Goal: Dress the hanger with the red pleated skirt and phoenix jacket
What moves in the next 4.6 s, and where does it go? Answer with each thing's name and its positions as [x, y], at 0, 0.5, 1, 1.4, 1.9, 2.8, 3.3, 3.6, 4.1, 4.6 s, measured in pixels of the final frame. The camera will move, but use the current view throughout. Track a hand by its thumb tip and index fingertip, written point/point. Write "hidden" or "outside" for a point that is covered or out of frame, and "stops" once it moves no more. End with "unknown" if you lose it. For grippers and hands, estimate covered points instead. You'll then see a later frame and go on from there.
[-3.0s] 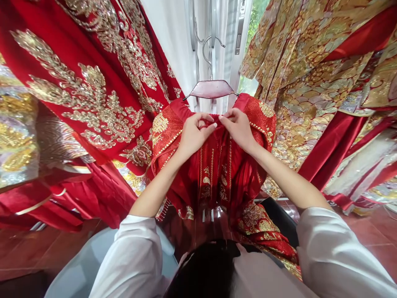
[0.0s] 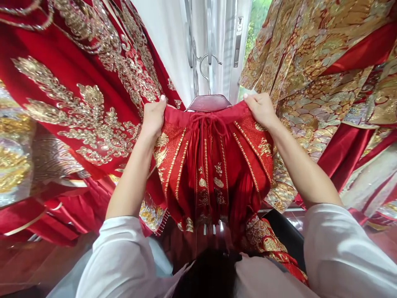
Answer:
left hand: [171, 93]/[169, 114] [181, 103]/[166, 117] [177, 109]/[176, 121] [198, 133]/[197, 123] [212, 138]/[215, 141] [207, 136]/[205, 136] [203, 134]/[203, 139] [202, 136]/[202, 140] [202, 142]/[200, 141] [183, 122]/[181, 112]
right hand: [238, 99]/[251, 112] [248, 101]/[255, 114] [249, 105]/[250, 115] [228, 138]/[225, 134] [218, 149]/[216, 152] [221, 151]/[224, 142] [227, 137]/[231, 134] [233, 133]/[237, 131] [228, 132]/[234, 130] [251, 117]/[250, 108]

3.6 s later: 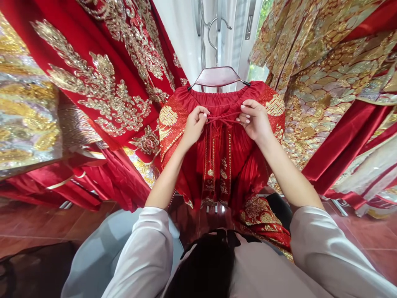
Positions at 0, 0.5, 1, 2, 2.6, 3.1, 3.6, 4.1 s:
red pleated skirt: [218, 147] [218, 146] [216, 146] [218, 136] [225, 134] [220, 128] stops
red and gold phoenix jacket: [262, 219] [262, 219] [262, 219] [262, 219] [262, 219] [265, 220] [245, 199] [199, 177]
left hand: [208, 111]/[208, 117] [207, 118]/[206, 118] [189, 96]/[188, 87] [185, 149]/[185, 146] [231, 187]/[231, 186] [255, 209]/[246, 209] [218, 190]/[214, 199] [190, 197]/[190, 185]
right hand: [238, 108]/[243, 107] [234, 109]/[240, 107] [258, 91]/[258, 82] [258, 148]/[259, 140] [256, 188]/[252, 184] [259, 201]/[259, 201] [238, 184]/[225, 181] [205, 163]/[218, 159]

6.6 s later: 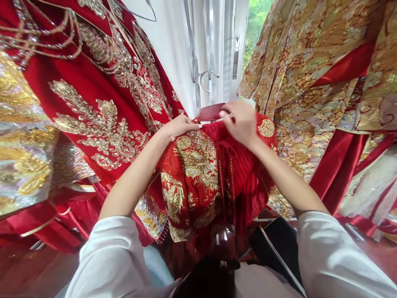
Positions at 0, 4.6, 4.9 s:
red and gold phoenix jacket: [189, 178] [195, 145] [195, 154]
left hand: [204, 129]/[196, 131] [235, 99]/[239, 88] [258, 122]/[264, 111]

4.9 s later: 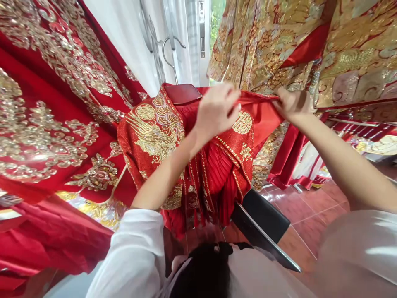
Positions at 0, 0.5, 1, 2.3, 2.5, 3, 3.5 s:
red and gold phoenix jacket: [167, 145] [179, 142] [192, 153] [190, 153] [194, 147] [188, 147] [190, 150]
right hand: [271, 102]/[272, 97] [236, 161]/[216, 141] [212, 110]/[206, 85] unknown

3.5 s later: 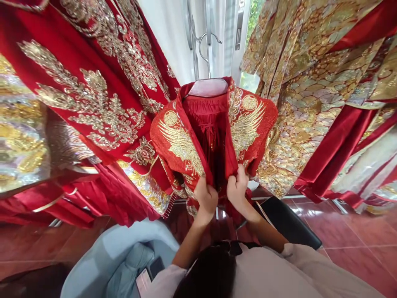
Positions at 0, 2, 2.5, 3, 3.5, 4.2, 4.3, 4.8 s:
left hand: [203, 181]/[210, 181] [183, 95]/[173, 97] [197, 179]/[194, 174] [213, 181]/[213, 182] [197, 198]/[196, 201] [214, 209]/[211, 210] [215, 209]/[211, 211] [218, 203]/[214, 203]
right hand: [232, 172]/[227, 165] [242, 94]/[237, 92] [239, 170]/[238, 163] [224, 178]/[219, 174] [234, 193]/[235, 194] [224, 208]/[228, 206] [223, 208]/[227, 206] [222, 207]/[223, 200]

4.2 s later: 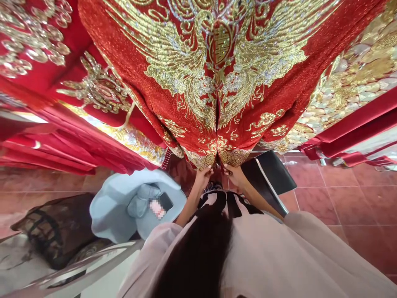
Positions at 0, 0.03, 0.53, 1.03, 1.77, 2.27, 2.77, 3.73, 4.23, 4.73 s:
left hand: [212, 166]/[208, 167] [213, 166]/[209, 167] [216, 161]/[212, 161] [217, 160]/[212, 156] [219, 162]/[215, 158] unknown
right hand: [223, 166]/[226, 163] [222, 166]/[226, 164] [220, 165]/[222, 158] [219, 162]/[221, 157] [220, 161]/[223, 160] [215, 162]/[217, 165] [214, 162]/[218, 167] [218, 103]/[219, 100] [221, 24]/[221, 12] [222, 47]/[224, 53]

